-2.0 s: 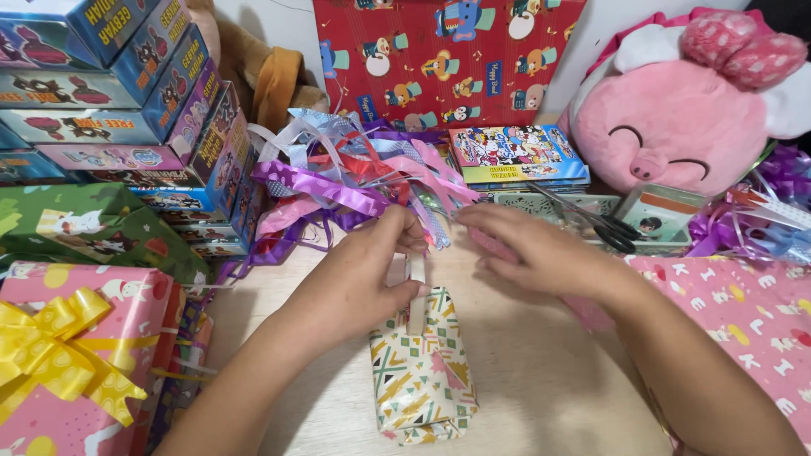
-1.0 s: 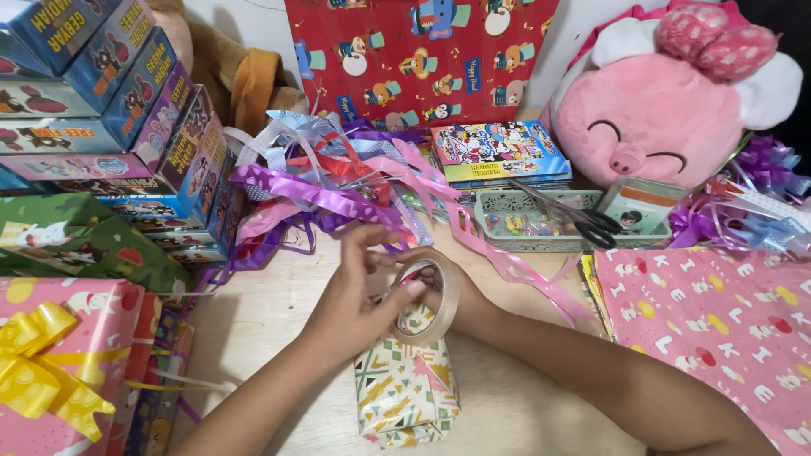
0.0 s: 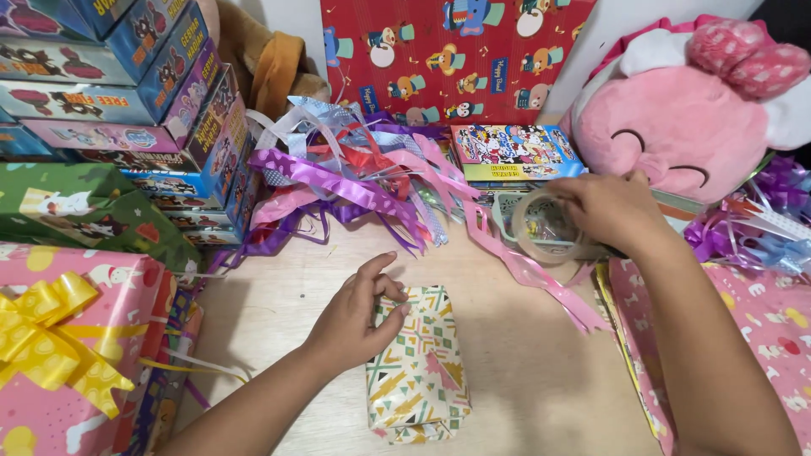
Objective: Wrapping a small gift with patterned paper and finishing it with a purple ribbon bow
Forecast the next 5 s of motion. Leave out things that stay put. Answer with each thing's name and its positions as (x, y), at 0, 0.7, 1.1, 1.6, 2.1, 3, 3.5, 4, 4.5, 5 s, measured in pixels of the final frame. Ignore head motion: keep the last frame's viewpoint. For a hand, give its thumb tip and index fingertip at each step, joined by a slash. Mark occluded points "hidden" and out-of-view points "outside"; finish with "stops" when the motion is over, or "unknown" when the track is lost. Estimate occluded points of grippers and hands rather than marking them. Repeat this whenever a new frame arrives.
small gift in geometric patterned paper: (417, 362) (421, 364) (420, 365) (425, 368) (426, 369) (425, 369) (420, 369) (418, 379) (402, 223) (409, 280)
left hand: (401, 312)/(394, 259) (412, 311)/(425, 277) (409, 307)/(426, 278) (400, 314)/(400, 257) (401, 316)/(404, 260) (403, 317)/(410, 270) (405, 314)/(403, 269) (403, 305)/(395, 258) (411, 324)/(391, 263) (407, 310)/(390, 267)
right hand: (569, 201)/(550, 191) (430, 287)/(426, 268) (431, 295)/(433, 293) (423, 311)/(428, 315) (420, 319)/(426, 320) (431, 325)/(452, 307) (445, 318)/(424, 281) (422, 326)/(424, 312) (460, 246)/(468, 207) (437, 291)/(463, 206)

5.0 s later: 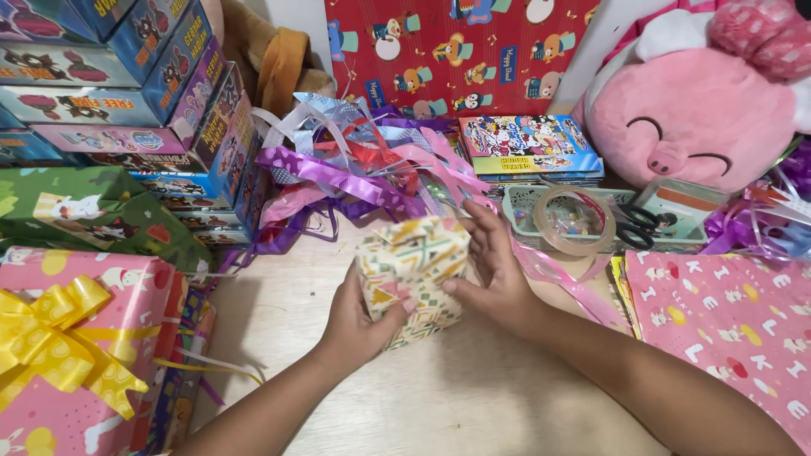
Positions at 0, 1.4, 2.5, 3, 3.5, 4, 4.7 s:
small gift in geometric patterned paper: (414, 276) (437, 331) (434, 335) (443, 331) (453, 339) (449, 346) (446, 327)
left hand: (413, 306)/(395, 263) (430, 357)/(425, 329) (434, 350)/(439, 343) (428, 345)/(436, 339) (437, 355)/(438, 354) (445, 363)/(444, 366) (430, 342)/(428, 346)
right hand: (443, 287)/(469, 200) (459, 320)/(453, 291) (487, 334)/(452, 323) (479, 314)/(465, 316) (467, 317)/(477, 327) (465, 318)/(469, 335) (498, 316)/(487, 305)

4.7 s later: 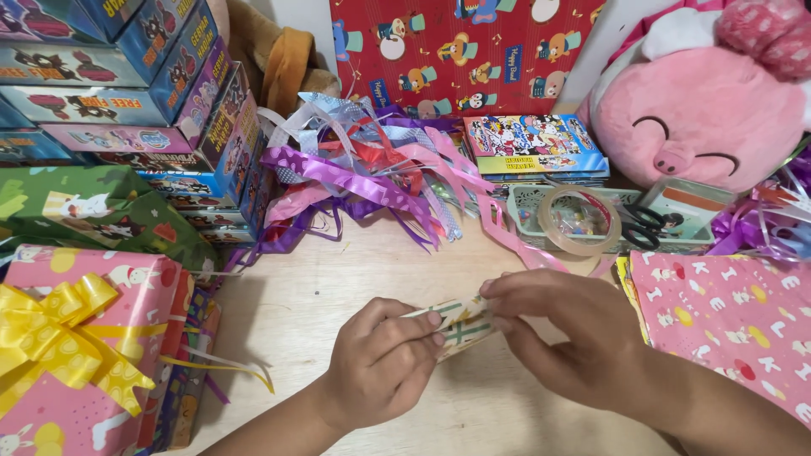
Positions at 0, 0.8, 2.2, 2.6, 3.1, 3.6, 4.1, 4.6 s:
small gift in geometric patterned paper: (454, 327) (445, 330) (433, 315) (436, 332) (431, 335) (426, 330) stops
left hand: (437, 341)/(435, 345) (440, 351)/(449, 348) (424, 339)/(404, 292) (425, 298)/(406, 257) (398, 283)/(405, 274) (420, 314)/(401, 263) (412, 303)/(402, 264) (414, 306)/(399, 257)
right hand: (506, 315)/(495, 305) (473, 346)/(463, 328) (451, 313)/(438, 291) (449, 258)/(438, 261) (437, 291)/(417, 284) (437, 287)/(414, 257) (438, 281)/(422, 255) (439, 278)/(417, 271)

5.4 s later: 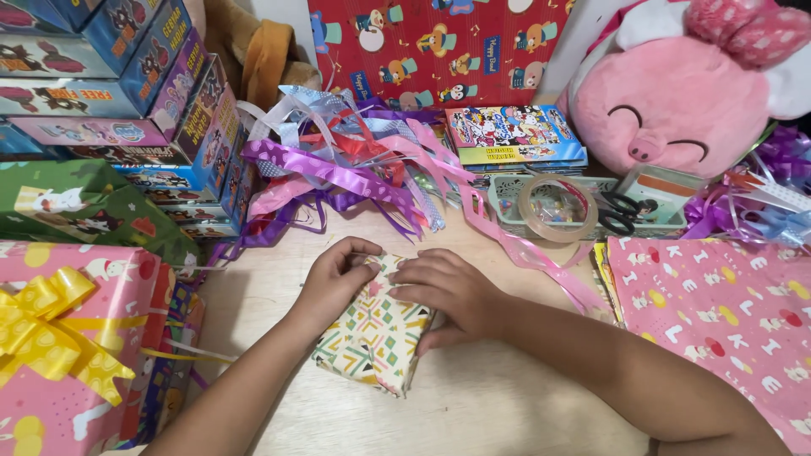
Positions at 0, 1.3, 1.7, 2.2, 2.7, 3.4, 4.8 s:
small gift in geometric patterned paper: (376, 324) (427, 342) (428, 343) (419, 347) stops
purple ribbon pull bow: (322, 170) (322, 170) (322, 170) (325, 213) (332, 216) (341, 215) (351, 200)
left hand: (375, 269)/(379, 251) (409, 290)/(401, 261) (427, 321)/(430, 291) (359, 243)/(366, 225) (376, 258)/(370, 230) (400, 278)/(398, 267) (396, 217)/(407, 212)
right hand: (415, 358)/(390, 293) (429, 252)/(423, 257) (426, 250)/(414, 235) (430, 328)/(402, 306) (432, 306)/(402, 294) (411, 284)/(408, 262) (422, 262)/(429, 267)

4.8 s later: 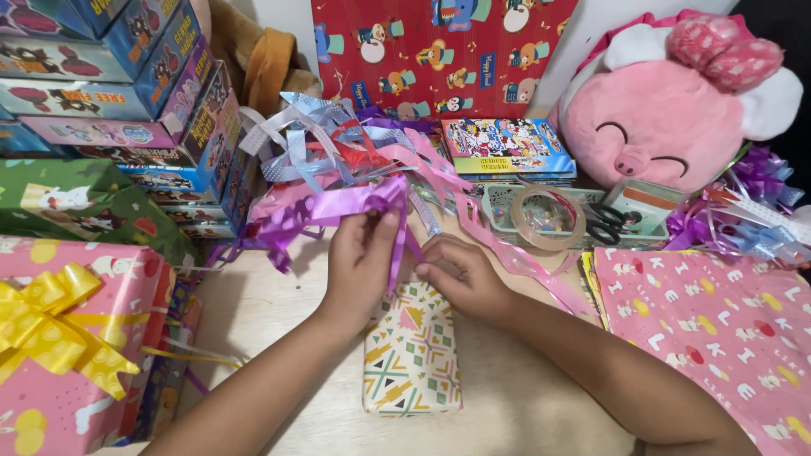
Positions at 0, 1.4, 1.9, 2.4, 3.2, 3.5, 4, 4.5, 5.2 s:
small gift in geometric patterned paper: (412, 346) (412, 346) (412, 346) (412, 346) (412, 346) (412, 346) (412, 346) (412, 346) (438, 294)
purple ribbon pull bow: (348, 205) (267, 151) (422, 241) (435, 257) (418, 265) (430, 278) (406, 314) (406, 314) (428, 270)
left hand: (392, 223)/(404, 219) (293, 163)/(268, 132) (424, 264)/(428, 245) (421, 272)/(419, 254) (373, 264)/(365, 265) (373, 271)/(368, 280) (331, 303)/(332, 309) (355, 312)/(352, 313) (374, 275)/(373, 269)
right hand: (416, 267)/(423, 272) (481, 310)/(471, 260) (412, 268)/(425, 242) (428, 273)/(431, 256) (454, 266)/(443, 260) (460, 273)/(461, 282) (443, 313)/(464, 320) (450, 313)/(463, 326) (467, 256)/(459, 226)

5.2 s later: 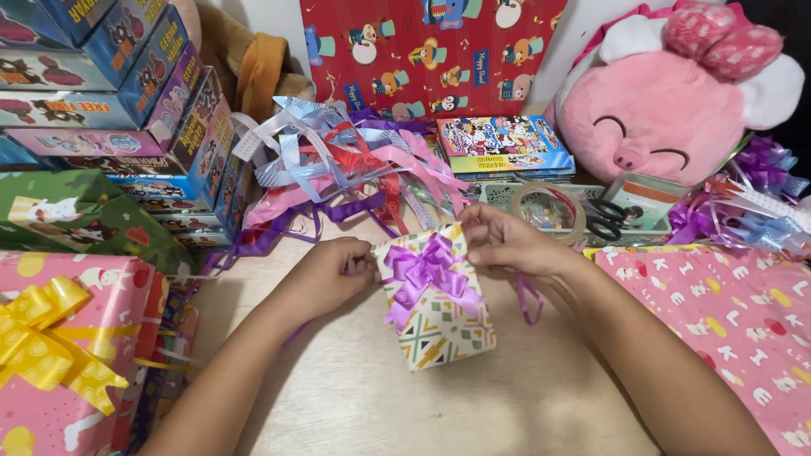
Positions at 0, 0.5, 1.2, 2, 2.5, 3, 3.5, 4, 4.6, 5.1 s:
small gift in geometric patterned paper: (435, 298) (415, 284) (412, 297) (416, 299) (419, 299) (421, 300) (424, 299) (422, 301) stops
purple ribbon pull bow: (426, 272) (406, 314) hidden hidden (414, 268) (419, 269) (435, 275) (434, 293) (427, 297) (423, 290)
left hand: (370, 279)/(370, 273) (368, 247)/(385, 243) (356, 285)/(356, 278) (379, 269)/(372, 273) (405, 304)/(403, 306) (423, 324)/(400, 315) (423, 325)/(413, 314) (426, 325)/(420, 318) (429, 303)/(427, 310) (427, 295)/(428, 306)
right hand: (464, 257)/(456, 227) (460, 310)/(419, 275) (442, 331)/(412, 330) (438, 337)/(413, 335) (445, 330)/(423, 326) (467, 390)/(489, 368) (469, 379)/(486, 377) (427, 292)/(431, 308) (436, 287)/(419, 230) (446, 261)/(420, 258)

